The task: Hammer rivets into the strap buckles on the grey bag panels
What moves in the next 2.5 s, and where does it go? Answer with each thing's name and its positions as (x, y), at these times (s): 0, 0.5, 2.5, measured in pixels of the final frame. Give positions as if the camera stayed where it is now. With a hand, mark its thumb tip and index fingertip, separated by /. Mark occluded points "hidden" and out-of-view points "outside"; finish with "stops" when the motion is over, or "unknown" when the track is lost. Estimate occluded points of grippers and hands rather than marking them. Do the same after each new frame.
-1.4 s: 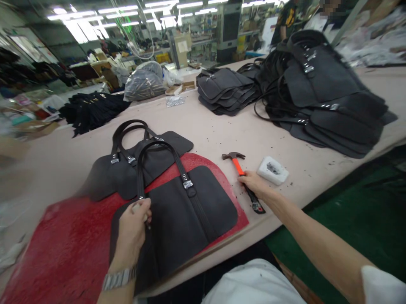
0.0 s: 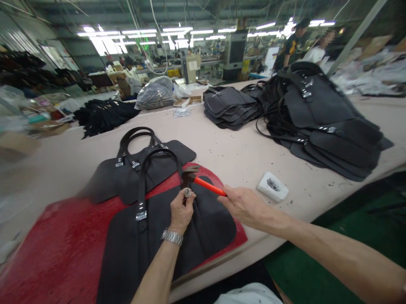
claw hammer with orange and black handle: (222, 193) (229, 161) (252, 203)
small metal rivet punch: (188, 193) (187, 192) (126, 219)
left hand: (193, 195)/(192, 192) (193, 195)/(192, 192) (129, 218)/(129, 216)
right hand: (221, 195)/(225, 197) (226, 178)/(231, 183) (245, 196)/(251, 201)

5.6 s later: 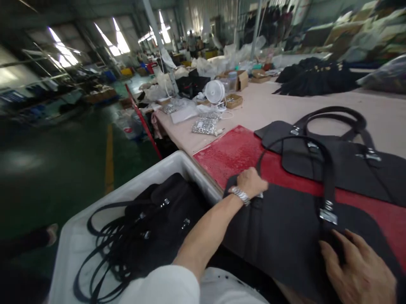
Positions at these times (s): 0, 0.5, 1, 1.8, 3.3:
small metal rivet punch: hidden hidden (234, 171) hidden outside
grey bag panel with strap: (298, 241) (234, 210) (193, 190) stops
grey bag panel with strap: (346, 169) (346, 169) (346, 169) (337, 180) (340, 261)

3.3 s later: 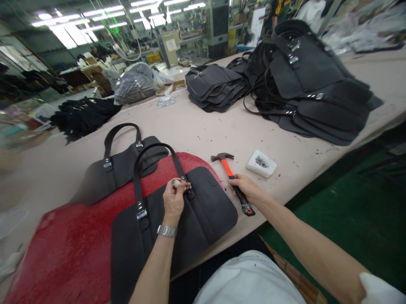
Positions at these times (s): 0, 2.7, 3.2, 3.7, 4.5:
claw hammer with orange and black handle: (233, 180) (241, 171) (236, 179) (232, 176) (167, 202)
small metal rivet punch: (179, 184) (99, 248) (121, 223) (129, 217) (133, 222)
left hand: (184, 183)/(182, 181) (109, 234)/(111, 231) (123, 222)/(126, 217) (135, 218)/(135, 214) (138, 221)/(140, 217)
right hand: (228, 182)/(229, 181) (237, 177)/(240, 174) (226, 183)/(230, 189) (215, 177)/(222, 178) (148, 214)/(155, 217)

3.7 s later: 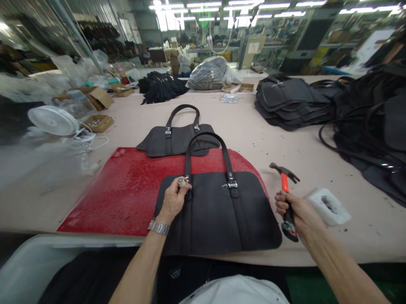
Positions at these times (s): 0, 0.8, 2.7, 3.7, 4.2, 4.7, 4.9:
claw hammer with orange and black handle: (286, 198) (226, 187) hidden (275, 187) stops
grey bag panel with strap: (216, 211) (216, 211) hidden (91, 280) hidden hidden hidden
grey bag panel with strap: (181, 141) (181, 141) (181, 141) (181, 141) (181, 140) (188, 157) (191, 164)
right hand: (275, 190)/(281, 195) (222, 189)/(228, 195) unknown

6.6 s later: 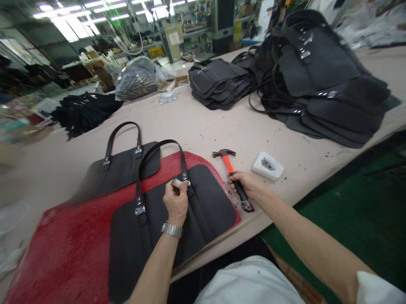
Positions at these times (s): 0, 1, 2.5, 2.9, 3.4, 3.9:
claw hammer with orange and black handle: (233, 177) (213, 161) (226, 203) (240, 195) (222, 206) outside
small metal rivet punch: (178, 183) (182, 184) (172, 185) (122, 227) (136, 225) (136, 223)
grey bag panel with strap: (173, 224) (173, 224) (183, 228) stops
left hand: (186, 183)/(180, 184) (188, 186)/(187, 183) (183, 193)/(186, 181) (124, 224)/(127, 220) (143, 223)/(136, 220) (143, 223)/(142, 217)
right hand: (229, 179)/(230, 179) (210, 176)/(219, 182) (212, 191)/(210, 179) (242, 183)/(245, 183) (228, 178)/(230, 183) (141, 221)/(156, 222)

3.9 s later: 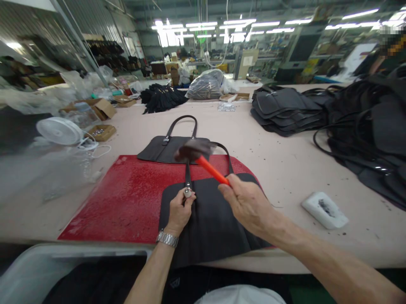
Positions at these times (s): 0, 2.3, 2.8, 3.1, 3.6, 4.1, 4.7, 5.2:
claw hammer with orange and black handle: (225, 183) hidden hidden (277, 190) (277, 190) (277, 190) (277, 190) (282, 203)
grey bag panel with strap: (214, 220) (197, 228) (122, 296) outside hidden hidden hidden hidden
grey bag panel with strap: (171, 149) (171, 149) (171, 149) (171, 149) (176, 149) (186, 157) (203, 201) (200, 214)
left hand: (193, 196)/(192, 192) (160, 206)/(154, 203) unknown
right hand: (221, 190)/(227, 197) (210, 214)/(209, 202) (213, 216)/(212, 206) (219, 203)/(219, 193) (219, 199)/(217, 186) (219, 199)/(218, 181) (251, 201)/(250, 188) (281, 205)/(281, 203)

